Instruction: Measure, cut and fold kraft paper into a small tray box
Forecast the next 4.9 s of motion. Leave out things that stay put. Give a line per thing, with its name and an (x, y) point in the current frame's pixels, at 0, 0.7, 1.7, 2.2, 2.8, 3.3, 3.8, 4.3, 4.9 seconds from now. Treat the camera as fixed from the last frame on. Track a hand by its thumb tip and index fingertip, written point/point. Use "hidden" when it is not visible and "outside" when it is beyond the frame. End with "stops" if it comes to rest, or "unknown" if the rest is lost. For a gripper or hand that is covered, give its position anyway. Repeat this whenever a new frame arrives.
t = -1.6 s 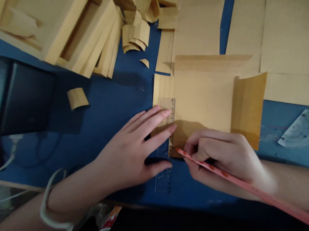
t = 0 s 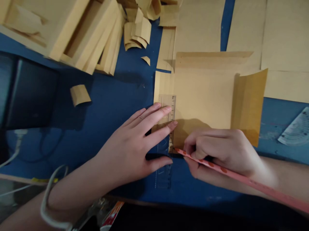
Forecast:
pink pencil: (244, 182) (259, 169) (282, 175) (257, 174) (241, 182) (237, 177) (234, 178) (255, 165) (240, 187)
clear plastic ruler: (165, 141) (165, 142) (170, 142) (172, 141) (172, 141) (172, 141) (173, 140) (170, 140) (168, 127)
kraft paper box blank with folded flaps: (205, 103) (205, 103) (205, 103) (205, 103) (205, 103) (205, 103) (205, 103) (205, 103) (200, 111)
left hand: (169, 153)/(174, 125) (169, 155)/(174, 126) (166, 150)/(187, 137) (165, 150)/(187, 135) (166, 150)/(187, 135) (166, 151)/(187, 135) (167, 150)/(188, 137) (165, 150)/(186, 134) (164, 116)/(181, 109)
right hand: (191, 151)/(202, 164) (196, 151)/(212, 159) (209, 154)/(231, 162) (205, 155)/(222, 164) (192, 159)/(199, 167) (192, 154)/(199, 165) (186, 153)/(195, 169) (211, 149)/(219, 158) (226, 165)/(213, 161)

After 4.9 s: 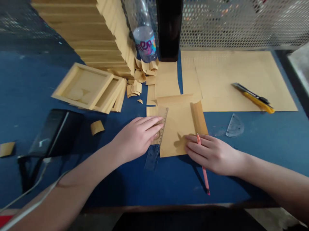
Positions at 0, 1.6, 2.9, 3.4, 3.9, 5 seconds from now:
pink pencil: (203, 166) (230, 184) (223, 189) (267, 155) (242, 119) (239, 128)
clear plastic ruler: (156, 139) (190, 153) (191, 152) (190, 153) (192, 149) (191, 150)
kraft paper box blank with folded flaps: (176, 125) (179, 160) (176, 166) stops
left hand: (153, 132)/(163, 126) (192, 146)/(193, 132) (188, 144)/(192, 127) stops
right hand: (193, 154)/(188, 155) (220, 177)/(221, 181) (210, 179)/(212, 188) (219, 131)/(208, 137) (206, 125)/(208, 125) (204, 127)/(210, 129)

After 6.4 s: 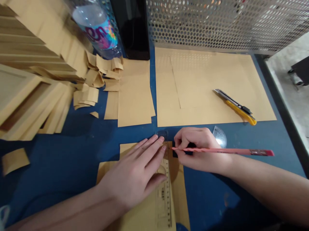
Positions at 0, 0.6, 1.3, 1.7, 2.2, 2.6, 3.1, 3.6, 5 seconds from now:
pink pencil: (223, 151) (237, 143) (244, 119) (243, 117) (242, 117) (238, 133) (232, 164) (228, 171) (225, 169)
clear plastic ruler: (164, 180) (165, 178) (157, 161) (162, 158) stops
left hand: (164, 169)/(165, 148) (162, 165)/(158, 151) (155, 169)/(164, 160) (153, 168)/(169, 159) (158, 170)/(169, 160) stops
right hand: (181, 149)/(187, 153) (184, 146)/(190, 148) (218, 109)/(220, 128) (211, 110)/(212, 128) (206, 114)/(209, 131) (191, 132)/(195, 143) (188, 154)/(196, 157) (183, 154)/(190, 160) (183, 152)/(188, 159)

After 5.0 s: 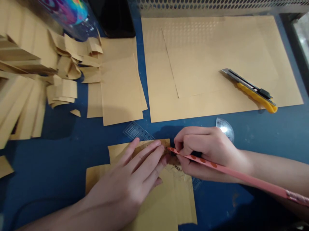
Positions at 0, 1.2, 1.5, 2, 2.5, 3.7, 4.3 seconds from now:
pink pencil: (239, 175) (251, 133) (256, 132) (260, 132) (258, 132) stops
clear plastic ruler: (162, 156) (160, 174) (159, 172) (172, 179) (142, 187) (134, 168) (134, 168)
left hand: (156, 172)/(167, 157) (154, 188)/(168, 173) (152, 181)/(168, 167) (159, 190)/(173, 180) (158, 181)/(166, 175) (140, 159)/(162, 148) (139, 161)/(163, 148)
right hand: (184, 151)/(189, 161) (194, 136)/(207, 140) (193, 134)/(207, 137) (193, 135)/(207, 137) (192, 137)/(207, 139) (192, 136)/(207, 138) (192, 139)/(206, 141)

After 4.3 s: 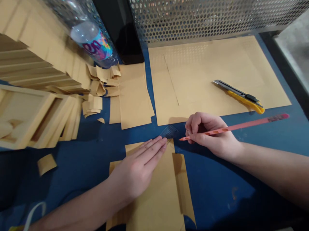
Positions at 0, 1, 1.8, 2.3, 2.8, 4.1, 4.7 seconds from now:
pink pencil: (234, 128) (222, 146) (231, 139) (232, 137) (200, 142) (160, 134) (157, 134)
clear plastic ruler: (145, 163) (144, 163) (144, 164) (160, 184) (148, 177) (146, 174) (146, 175)
left hand: (148, 158)/(167, 147) (149, 158)/(171, 144) (151, 160)/(165, 149) (155, 179)/(153, 159) (136, 170)/(136, 155) (134, 170)/(139, 153) (135, 170)/(139, 154)
right hand: (189, 136)/(199, 136) (181, 143)/(186, 147) (185, 140)/(192, 141) (186, 139)/(195, 141) (152, 147)/(156, 150) (135, 146)/(136, 146) (133, 145)/(135, 147)

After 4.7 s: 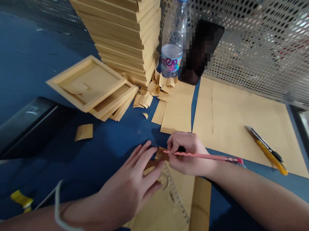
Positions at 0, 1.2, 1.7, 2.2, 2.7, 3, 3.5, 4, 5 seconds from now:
pink pencil: (203, 156) (203, 150) (208, 153) (204, 141) (204, 148) (203, 148) (202, 148) (202, 147) (207, 144)
clear plastic ruler: (168, 187) (158, 191) (145, 181) (144, 181) (142, 181) (142, 181) (142, 181) (142, 181) hidden
left hand: (158, 177)/(165, 163) (157, 177)/(160, 166) (148, 167)/(160, 158) (148, 166)/(160, 154) (148, 166)/(159, 155) (148, 165)/(159, 155) (148, 166)/(159, 155) (148, 166)/(159, 155) (140, 164)/(159, 154)
right hand: (171, 154)/(178, 158) (170, 148)/(177, 151) (172, 154)/(178, 157) (170, 143)/(173, 151) (172, 151)/(173, 154) (172, 151)/(173, 153) (172, 151)/(172, 154) (171, 152)/(171, 154) (172, 152)/(175, 152)

